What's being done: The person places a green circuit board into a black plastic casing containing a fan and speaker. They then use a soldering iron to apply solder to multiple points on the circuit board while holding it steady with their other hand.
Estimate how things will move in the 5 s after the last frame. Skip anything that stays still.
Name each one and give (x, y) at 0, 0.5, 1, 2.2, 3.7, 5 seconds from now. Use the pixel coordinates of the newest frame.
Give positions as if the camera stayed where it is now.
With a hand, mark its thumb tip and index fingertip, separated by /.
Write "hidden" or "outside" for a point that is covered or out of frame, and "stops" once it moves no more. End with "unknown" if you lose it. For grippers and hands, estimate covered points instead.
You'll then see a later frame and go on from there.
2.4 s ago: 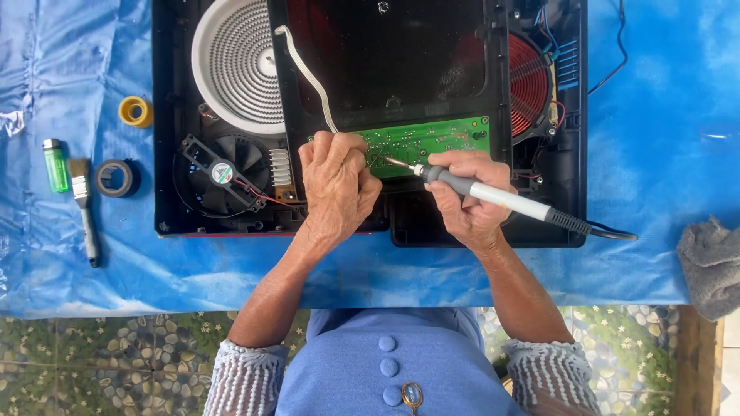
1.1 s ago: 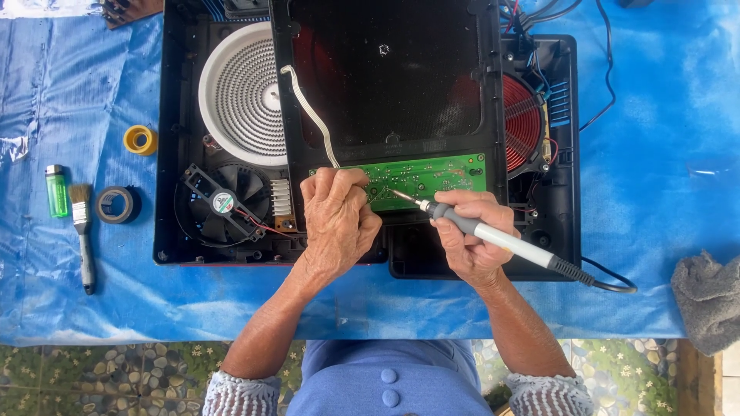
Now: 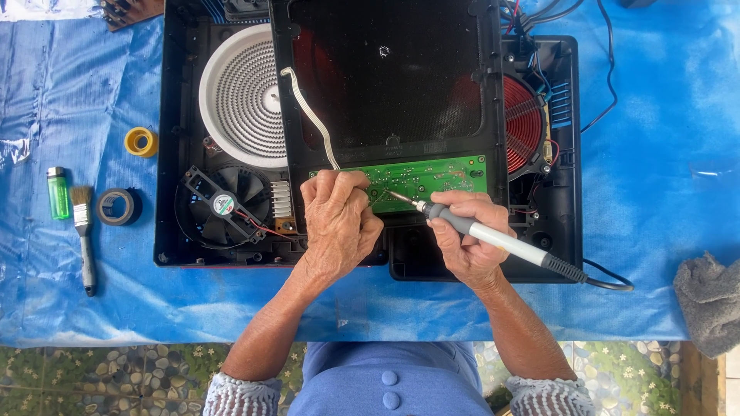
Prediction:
white and grey soldering iron: (481, 232) (483, 233) (484, 233) (490, 232) (472, 250) (489, 239)
thin solder wire: (377, 198) (378, 199) (378, 198) (376, 196) hidden (354, 197)
left hand: (362, 211)/(361, 217) (363, 212)/(361, 218) (364, 211)/(361, 219) (359, 201)/(358, 210) (390, 224)/(395, 232) (335, 198)/(340, 206)
right hand: (434, 214)/(454, 211) (435, 214)/(456, 211) (435, 214)/(457, 211) (446, 214)/(467, 211) (429, 218)/(428, 219) (432, 217)/(448, 208)

